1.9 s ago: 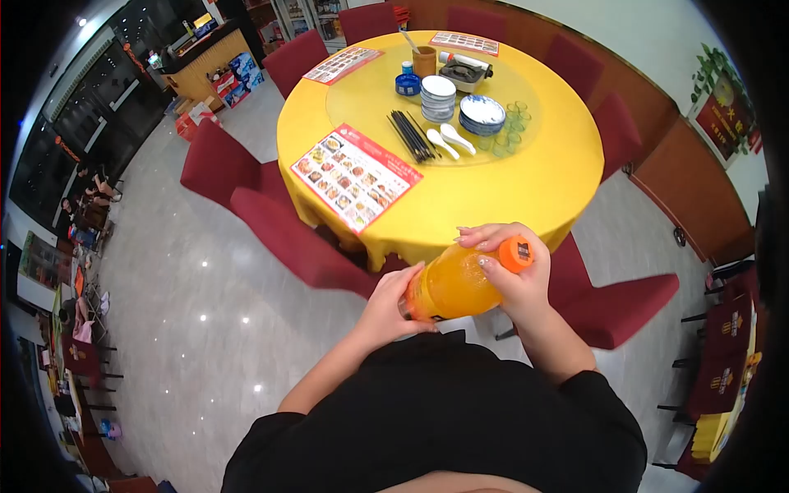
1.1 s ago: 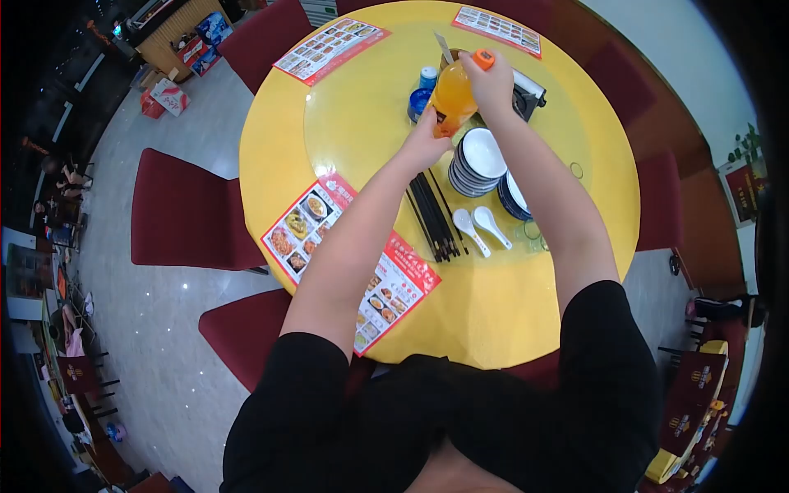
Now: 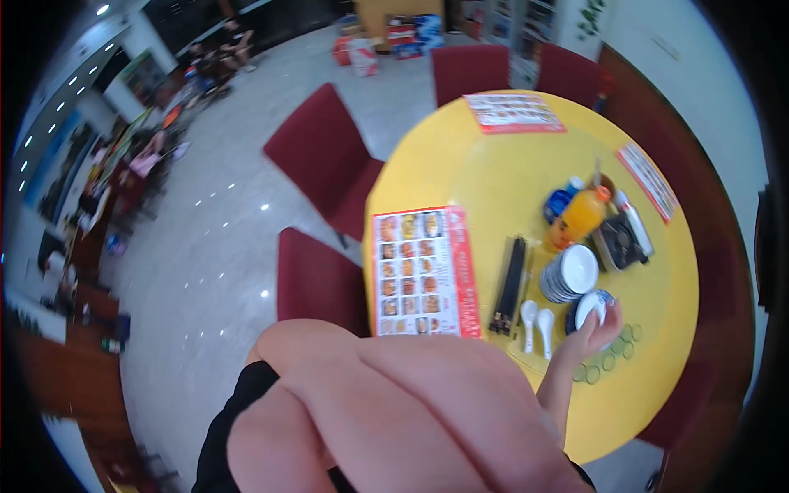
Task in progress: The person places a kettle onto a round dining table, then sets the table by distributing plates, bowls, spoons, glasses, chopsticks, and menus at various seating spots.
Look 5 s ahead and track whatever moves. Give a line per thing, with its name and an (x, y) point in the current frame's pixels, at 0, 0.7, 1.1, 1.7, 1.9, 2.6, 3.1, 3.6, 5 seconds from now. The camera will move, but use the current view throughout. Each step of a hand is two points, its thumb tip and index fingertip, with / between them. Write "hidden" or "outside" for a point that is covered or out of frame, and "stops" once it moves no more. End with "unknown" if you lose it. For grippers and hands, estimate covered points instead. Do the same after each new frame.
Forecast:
right hand: (596, 311)/(615, 303) (249, 398)/(236, 386) (319, 330)/(321, 324) (182, 407)/(185, 405) (192, 437)/(195, 435) (181, 475)/(182, 471) outside outside outside

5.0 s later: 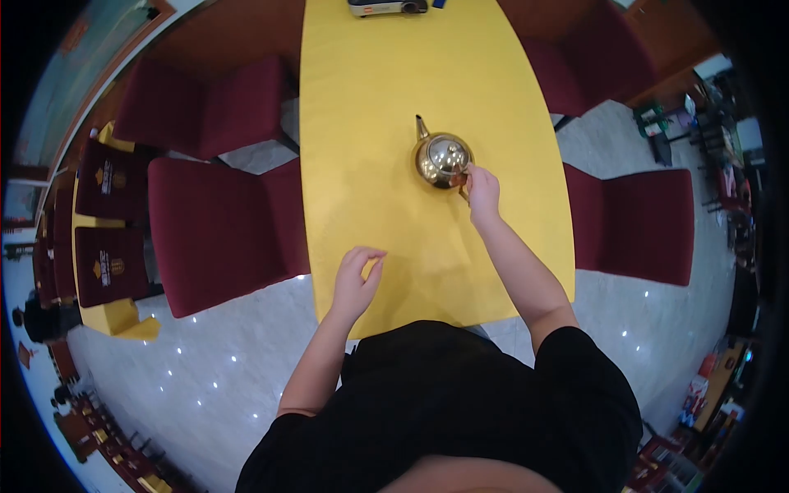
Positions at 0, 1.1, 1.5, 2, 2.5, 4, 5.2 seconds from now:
golden metal kettle: (444, 160) (605, 419) (596, 440) (605, 482) (609, 489) outside outside
left hand: (378, 263)/(379, 253) (591, 370)/(600, 367) (584, 411)/(587, 410) (594, 464)/(595, 464) (606, 467)/(605, 468) (617, 484)/(618, 483) outside
right hand: (470, 164)/(471, 182) (571, 428)/(558, 431) (556, 450)/(549, 448) (573, 491)/(570, 488) (584, 492)/(580, 491) outside outside

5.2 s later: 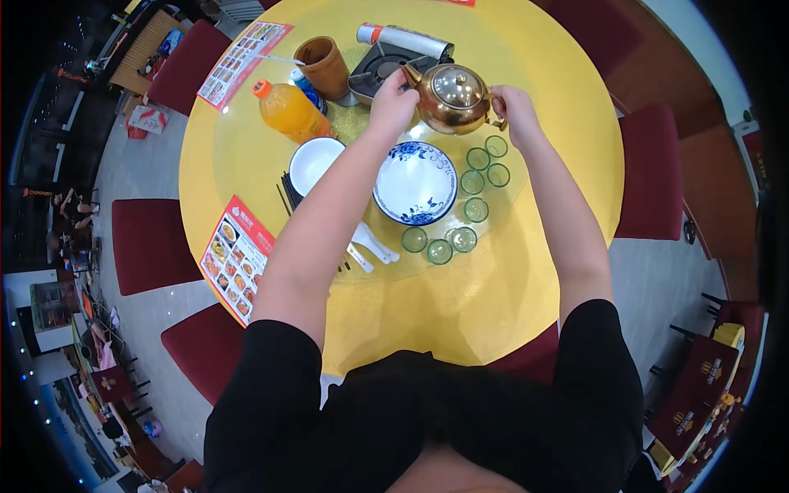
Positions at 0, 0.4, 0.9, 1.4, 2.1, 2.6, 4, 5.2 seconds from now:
golden metal kettle: (452, 97) (448, 112) (447, 119) (442, 116) stops
blue and white floral plate: (415, 182) (415, 182) (415, 182) (416, 179) (443, 186) (481, 285) (484, 303) (484, 303)
small white bowl with blue rim: (317, 165) (317, 165) (317, 165) (317, 165) (317, 165) (317, 165) (446, 238) (489, 309)
left hand: (417, 96)/(417, 73) (417, 114)/(422, 106) (418, 123)/(419, 114) (395, 208)/(383, 217) (415, 204)/(401, 218) (456, 301)/(441, 307) (429, 233)/(417, 233) (336, 235)/(321, 234)
right hand: (494, 88)/(501, 106) (483, 96)/(491, 110) (481, 103)/(487, 117) (451, 157)/(470, 153) (488, 159)/(504, 166) (509, 274)/(519, 282) (485, 207)/(497, 224) (343, 243)/(351, 238)

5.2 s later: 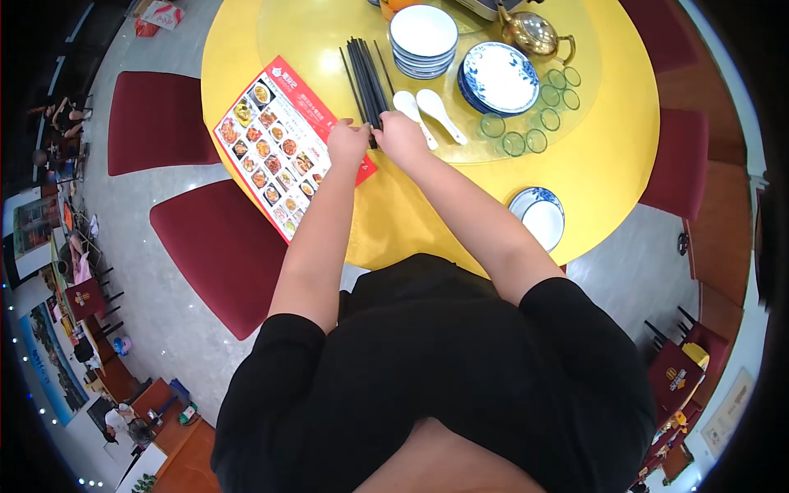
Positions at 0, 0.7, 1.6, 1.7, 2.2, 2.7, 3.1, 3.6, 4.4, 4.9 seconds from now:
pair of black chopsticks: (365, 91) (374, 94) (478, 187) (478, 194) (471, 194) (476, 199) (480, 202) (484, 200) (506, 218) (506, 218)
left hand: (367, 125)/(349, 122) (381, 126)/(372, 135) (479, 240)/(480, 243) (478, 243)/(477, 247) (480, 232)/(472, 238) (481, 230)/(476, 239) (480, 229)/(477, 241) (482, 232)/(476, 242) (409, 167)/(413, 170) (410, 169)/(414, 170)
right hand: (377, 132)/(385, 129) (388, 132)/(398, 129) (479, 255)/(474, 268) (480, 258)/(475, 271) (483, 248)/(472, 257) (485, 250)/(476, 261) (487, 253)/(478, 264) (488, 250)/(486, 265) (415, 140)/(430, 137) (442, 127)/(457, 125)

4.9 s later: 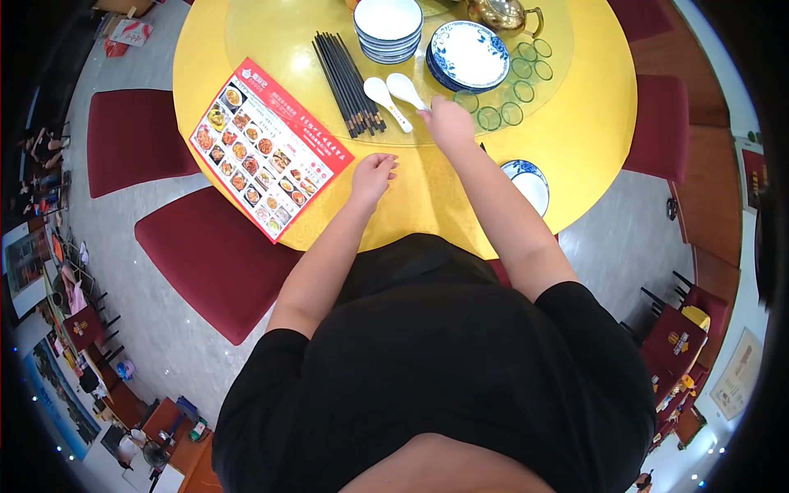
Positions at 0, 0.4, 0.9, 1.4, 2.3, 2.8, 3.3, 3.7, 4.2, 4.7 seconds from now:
white ceramic spoon: (408, 92) (408, 91) (422, 83) (517, 167) hidden hidden (455, 153) stops
small green drinking glass: (488, 118) (488, 118) (488, 118) (488, 118) (450, 107) (462, 119) (483, 129) (457, 96) stops
left hand: (392, 158)/(396, 160) (420, 142)/(427, 142) (438, 131)/(441, 118) (542, 213)/(540, 201) (438, 135)/(427, 108) (468, 155)/(458, 120) (500, 152)/(494, 131) (499, 184)/(499, 180) (508, 237)/(509, 233) (561, 401)/(569, 385)
right hand: (421, 113)/(435, 110) (423, 112)/(434, 110) (450, 114)/(453, 115) (533, 195)/(538, 201) (458, 121)/(471, 96) (478, 131)/(489, 106) (503, 140)/(513, 121) (583, 176)/(605, 160) (562, 341)/(569, 337) (501, 455)/(504, 450)

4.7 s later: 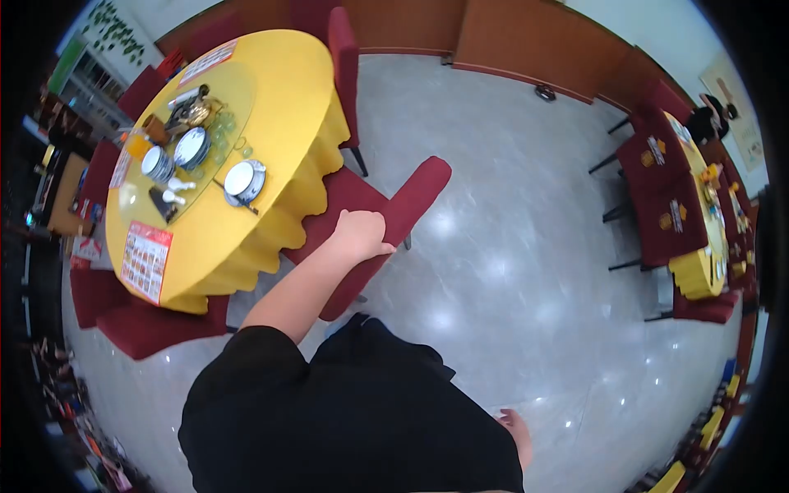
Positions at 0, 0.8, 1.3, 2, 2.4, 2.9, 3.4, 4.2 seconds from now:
left hand: (393, 252)/(372, 226) (421, 227)/(398, 226) (417, 168)/(407, 175) (297, 47)/(283, 50) (272, 58)/(259, 67) (263, 74)/(250, 80) (263, 74)/(249, 82) (270, 58)/(254, 64)
right hand: (494, 420)/(503, 413) (568, 233)/(568, 238) (497, 47)/(498, 50) outside (304, 6)/(302, 7) (304, 25)/(302, 28) stops

